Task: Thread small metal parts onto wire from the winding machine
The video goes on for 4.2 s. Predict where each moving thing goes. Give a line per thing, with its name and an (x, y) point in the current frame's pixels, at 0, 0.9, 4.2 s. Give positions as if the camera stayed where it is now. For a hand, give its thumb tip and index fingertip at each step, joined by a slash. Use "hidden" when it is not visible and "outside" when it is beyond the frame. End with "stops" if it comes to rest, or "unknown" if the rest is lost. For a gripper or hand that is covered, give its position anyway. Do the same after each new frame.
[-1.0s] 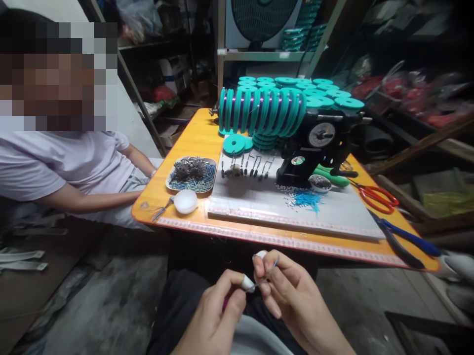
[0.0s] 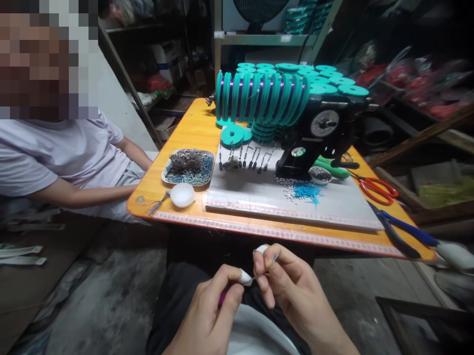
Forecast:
pink-handled needle tool: (222, 298) (223, 296) (160, 190)
left hand: (238, 285)/(247, 289) (237, 284)/(247, 284) (224, 159)/(226, 161)
right hand: (267, 260)/(263, 270) (268, 258)/(266, 262) (267, 249)/(264, 259)

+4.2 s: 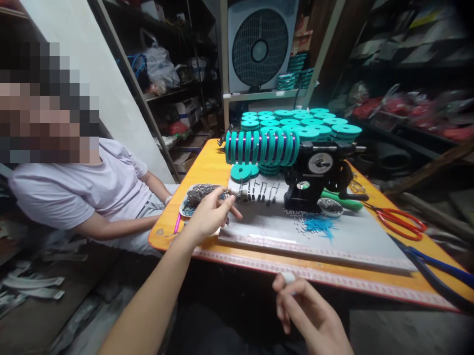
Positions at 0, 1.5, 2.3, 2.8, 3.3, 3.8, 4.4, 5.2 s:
small thin blue sleeve: hidden hidden (296, 305) (296, 298) (288, 295) (285, 293) (282, 293) (282, 296)
thin wire with metal sinker: (227, 219) (227, 220) (236, 224) (234, 224) (242, 225) (242, 225) (235, 225) (233, 224)
left hand: (235, 196)/(237, 197) (258, 304)/(265, 311) (253, 292)/(255, 287) (264, 301)/(265, 309) (267, 304)/(270, 308) (266, 304)/(268, 307) (263, 302)/(268, 305) (261, 300)/(266, 307)
right hand: (280, 289)/(279, 300) (307, 318)/(307, 330) (290, 310)/(286, 312) (286, 302)/(285, 305) (279, 298)/(278, 301) (278, 298)/(275, 301) (274, 295)/(273, 298) (273, 300)/(272, 302)

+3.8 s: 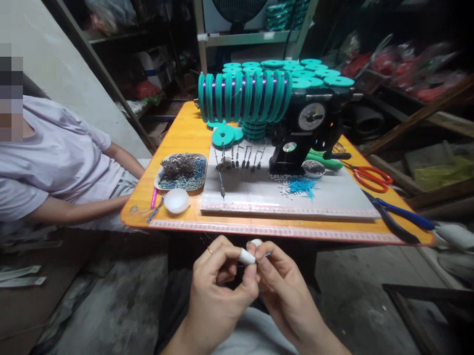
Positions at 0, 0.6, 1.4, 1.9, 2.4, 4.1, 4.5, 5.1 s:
thin wire with metal sinker: (223, 192) (215, 194) (212, 192) (211, 179) (212, 178) hidden (210, 195) (215, 193)
left hand: (249, 265)/(250, 268) (246, 263)/(250, 266) (243, 263)/(249, 268) (244, 256)/(251, 262) (237, 248)/(241, 253) unknown
right hand: (260, 260)/(257, 262) (256, 257)/(256, 259) (255, 261)/(254, 263) (255, 255)/(256, 264) (257, 248)/(257, 255) unknown

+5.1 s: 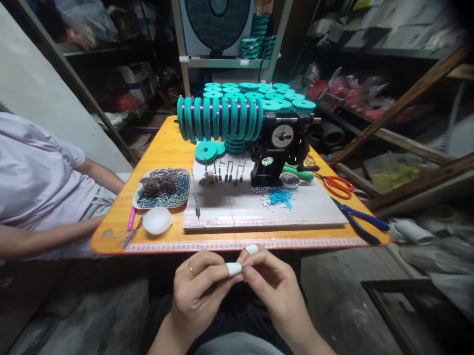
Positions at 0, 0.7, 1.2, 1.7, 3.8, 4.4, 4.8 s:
small thin blue sleeve: hidden (233, 258) (229, 257) hidden (231, 246) (232, 255) (235, 260)
left hand: (234, 271)/(237, 272) (224, 259)/(224, 257) (219, 255)/(220, 255) (214, 241)/(214, 247) (222, 244)/(218, 253) (221, 258)/(221, 260) (225, 262)/(225, 263)
right hand: (242, 267)/(241, 273) (212, 90)/(203, 74) (207, 87)/(222, 112) (282, 148)/(273, 147) (285, 190)/(281, 193) (247, 253)/(252, 251) (234, 264)/(235, 261)

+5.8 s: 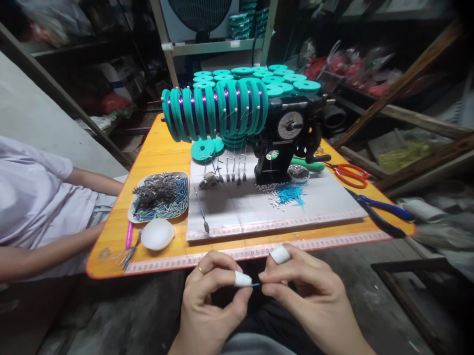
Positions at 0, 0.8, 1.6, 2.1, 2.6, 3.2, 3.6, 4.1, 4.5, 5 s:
small thin blue sleeve: (256, 285) (247, 271) hidden hidden hidden hidden hidden hidden hidden hidden
thin wire with metal sinker: (207, 227) (202, 220) (197, 206) (198, 202) stops
left hand: (244, 284)/(247, 287) (235, 274)/(240, 274) (226, 231)/(231, 232) (227, 229)/(229, 233) (227, 231)/(230, 233) (230, 231)/(233, 231) (229, 231)/(232, 232) (226, 230)/(231, 234) stops
right hand: (260, 282)/(260, 282) (264, 258)/(265, 270) (287, 225)/(282, 224) (248, 249)/(241, 227) (278, 243)/(270, 221) (286, 242)/(277, 220) unknown

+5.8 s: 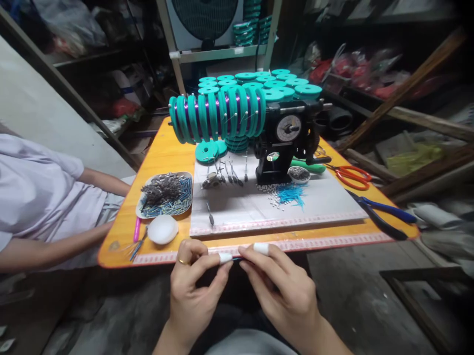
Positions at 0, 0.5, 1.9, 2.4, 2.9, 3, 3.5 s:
small thin blue sleeve: (237, 259) (233, 277) (225, 276) (225, 274) (224, 272) (228, 280) (233, 280)
thin wire with metal sinker: (211, 219) (214, 219) (217, 222) (214, 222) (211, 223) (209, 230) (212, 231)
left hand: (223, 260)/(226, 260) (233, 272)/(232, 267) (221, 286)/(218, 273) unknown
right hand: (250, 260)/(239, 248) (241, 282)/(235, 287) (230, 274)/(221, 280) unknown

